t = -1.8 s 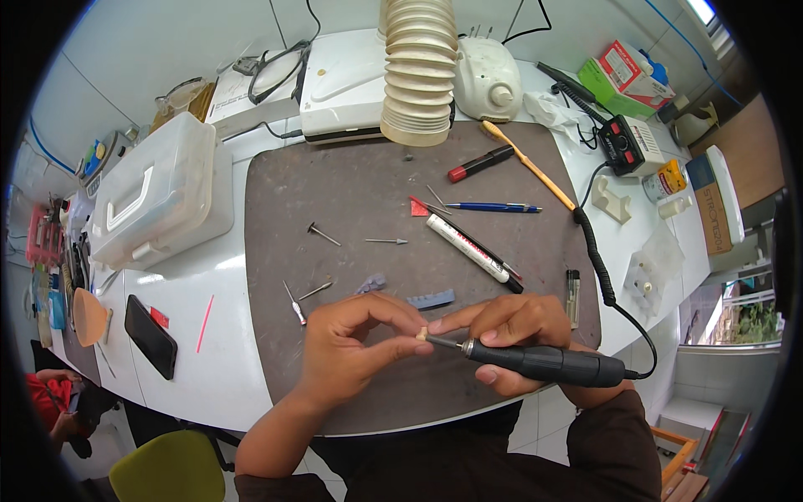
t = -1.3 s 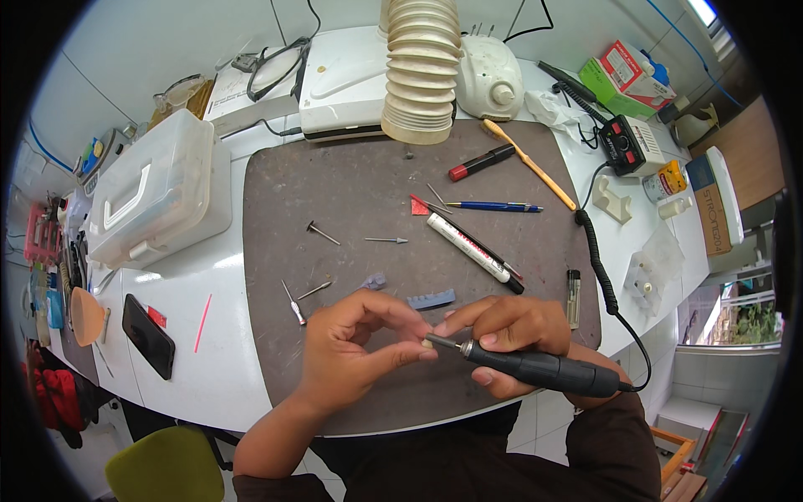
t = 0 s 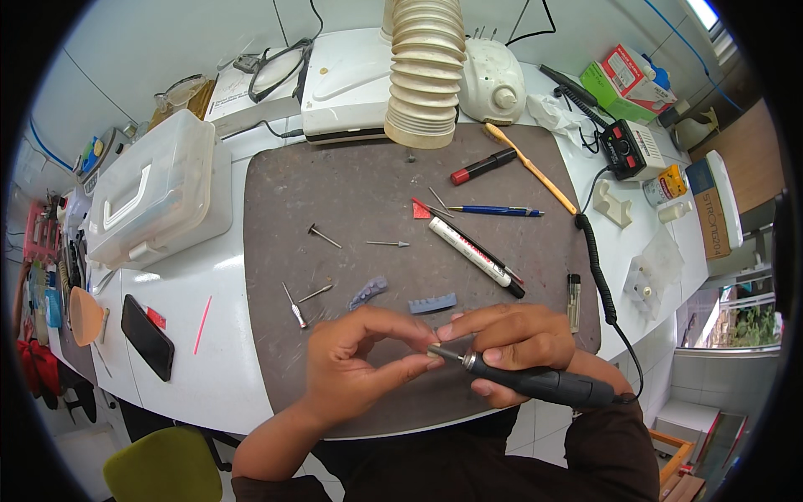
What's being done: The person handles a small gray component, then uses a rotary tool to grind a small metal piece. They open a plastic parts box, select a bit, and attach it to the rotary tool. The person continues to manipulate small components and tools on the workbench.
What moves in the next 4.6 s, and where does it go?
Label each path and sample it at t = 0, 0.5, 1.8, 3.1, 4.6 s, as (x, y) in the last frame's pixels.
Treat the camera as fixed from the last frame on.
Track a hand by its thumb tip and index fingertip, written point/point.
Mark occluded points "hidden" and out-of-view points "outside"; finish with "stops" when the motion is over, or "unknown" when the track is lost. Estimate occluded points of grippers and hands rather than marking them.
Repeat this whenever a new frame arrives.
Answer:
black rotary tool handpiece: (540, 382) (541, 382) (540, 384) (543, 381) (624, 132)
left hand: (431, 366)/(419, 334) (430, 364)/(418, 332) (432, 367)/(419, 331) (431, 361)/(423, 345) (386, 273)/(382, 265)
right hand: (470, 383)/(488, 359) (469, 382)/(489, 361) (469, 383)/(487, 361) (473, 388)/(488, 360) (589, 114)/(595, 125)

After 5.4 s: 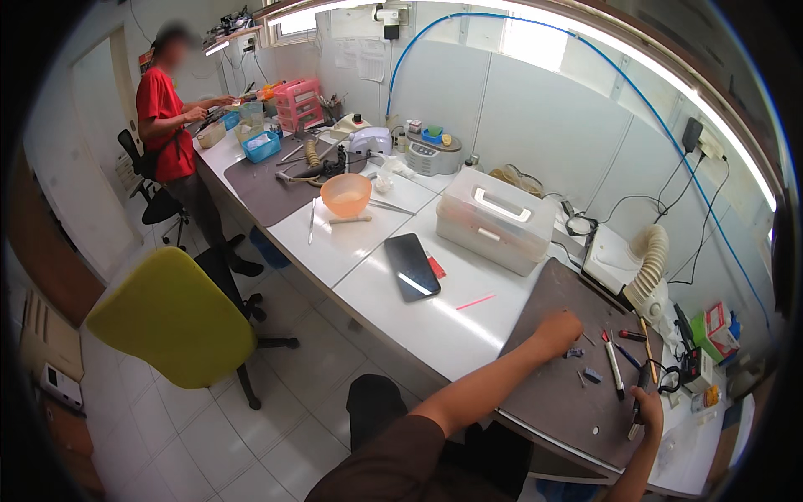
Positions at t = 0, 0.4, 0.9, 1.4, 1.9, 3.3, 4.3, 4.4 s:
left hand: (567, 338)/(570, 338) (597, 369)/(604, 356) (342, 334)/(351, 331) (247, 225)/(248, 228) (230, 202)/(232, 221) (224, 202)/(226, 221) stops
right hand: (634, 390)/(635, 401) (631, 408)/(636, 423) (672, 319)/(678, 342) (444, 203)/(458, 216) (404, 154)/(409, 160) (308, 92)/(312, 92) (290, 64)/(292, 62) (277, 61)/(280, 58)

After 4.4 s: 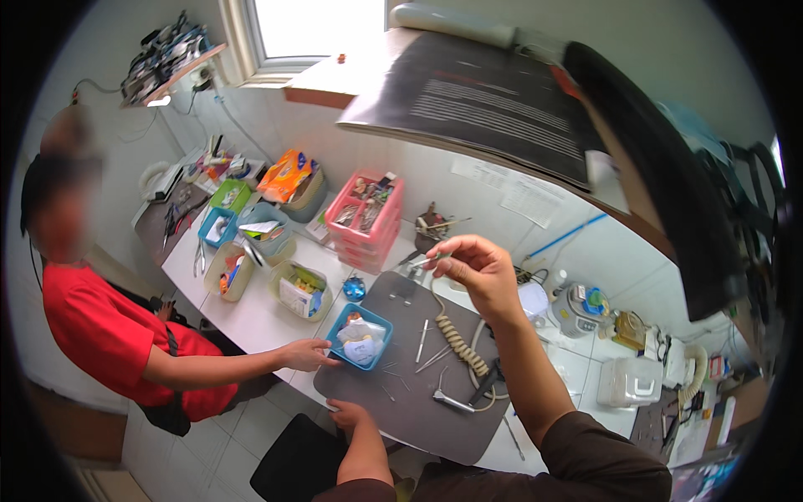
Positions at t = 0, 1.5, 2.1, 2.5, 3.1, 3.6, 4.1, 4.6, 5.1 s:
green-tipped polishing bit: (427, 260) (610, 414) (548, 410) (596, 444) (643, 471) (628, 448) (583, 402) (556, 375) (564, 375)
left hand: (324, 399)/(331, 409) (364, 414)/(366, 415) (359, 414)/(361, 416) (346, 391)/(351, 396) (365, 417)/(364, 414) (377, 418)/(370, 411) (359, 225)/(362, 217) (390, 205)/(393, 196) (385, 198)/(384, 198)
right hand: (441, 268)/(438, 249) (608, 404)/(616, 407) (548, 408)/(548, 408) (596, 444)/(592, 442) (641, 477)/(645, 463) (631, 445)/(635, 433) (584, 404)/(588, 392) (558, 378)/(560, 369) (563, 378)/(565, 369)

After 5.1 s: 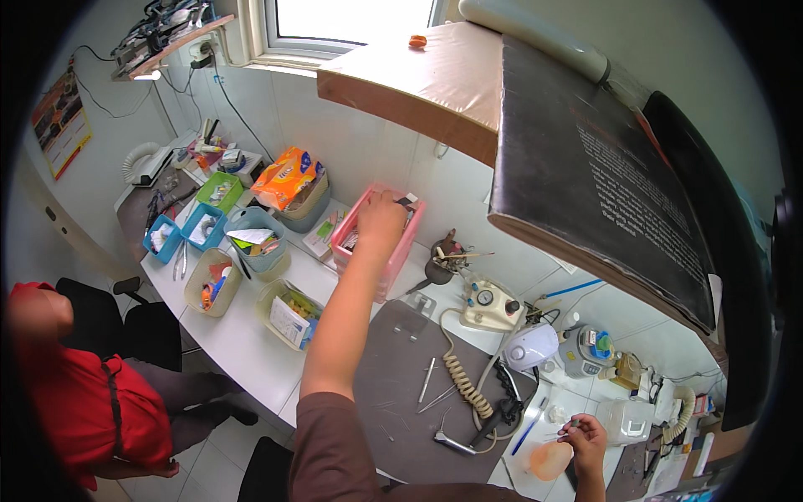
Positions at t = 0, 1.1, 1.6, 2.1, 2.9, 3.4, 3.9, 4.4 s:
green-tipped polishing bit: (571, 424) (564, 420) (557, 431) (564, 452) (596, 500) outside outside hidden
small metal bur: hidden (380, 207) (419, 345) hidden hidden hidden hidden hidden
left hand: (397, 217)/(395, 217) (376, 210)/(372, 197) (412, 360)/(406, 337) (363, 233)/(360, 221) outside outside outside outside
right hand: (571, 428)/(572, 418) (562, 427)/(564, 415) (558, 438)/(557, 426) (562, 457)/(564, 446) outside/(599, 496) outside outside outside

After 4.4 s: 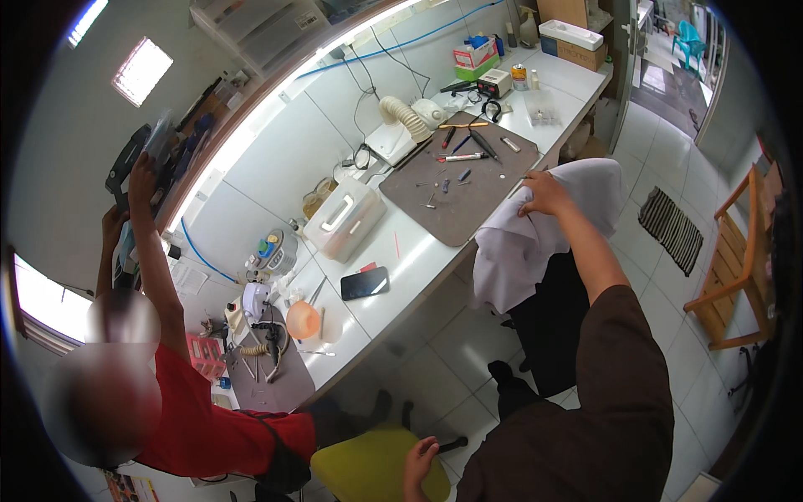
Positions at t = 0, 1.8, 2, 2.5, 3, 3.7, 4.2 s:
left hand: (437, 444)/(435, 438) (469, 379)/(475, 379) (474, 374)/(475, 379) (453, 335)/(455, 339) (463, 309)/(462, 313) (513, 292)/(507, 294) (514, 202)/(516, 206)
right hand: (523, 216)/(525, 185) (518, 247)/(525, 250) (454, 289)/(471, 284) (463, 275)/(470, 271) (503, 258)/(503, 259) (540, 234)/(531, 238) (524, 197)/(518, 197)

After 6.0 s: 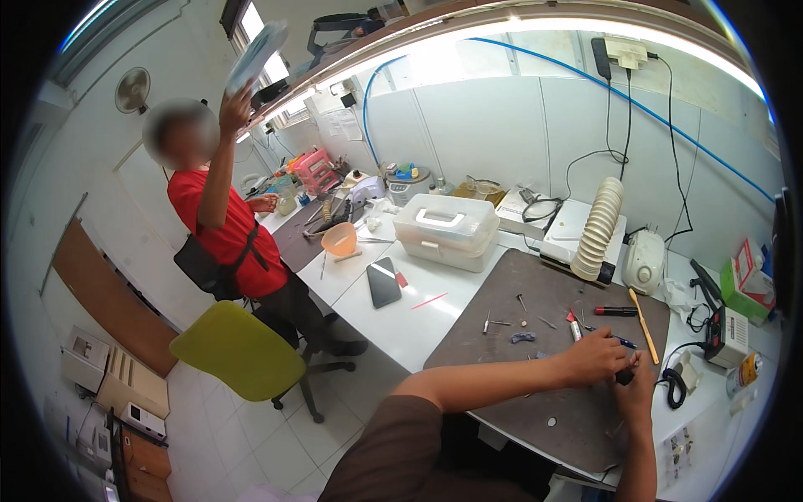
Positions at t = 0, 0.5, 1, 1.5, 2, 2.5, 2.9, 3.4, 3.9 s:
black rotary tool handpiece: (624, 373) (621, 356) (586, 360) (572, 362) (573, 369) (625, 349) (628, 349) (637, 351) (618, 340)
dark gray grinding bit: hidden (581, 312) (651, 349) (686, 422) (683, 423) hidden hidden hidden hidden
green-tipped polishing bit: (537, 388) (537, 388) (537, 388) hidden hidden hidden hidden hidden (478, 354)
left hand: (609, 371)/(616, 361) (567, 315)/(569, 310) (630, 349)/(648, 339) (686, 412)/(690, 414) (684, 417)/(690, 419) (605, 384)/(614, 377) (535, 391)/(540, 382) (491, 359)/(494, 349) (478, 350)/(476, 341)
right hand: (608, 375)/(630, 360) (620, 366)/(631, 352) (598, 374)/(602, 362) (592, 374)/(596, 358) (592, 378)/(597, 364) (624, 361)/(639, 348) (625, 362)/(638, 347) (636, 366)/(644, 344) (620, 360)/(623, 333)

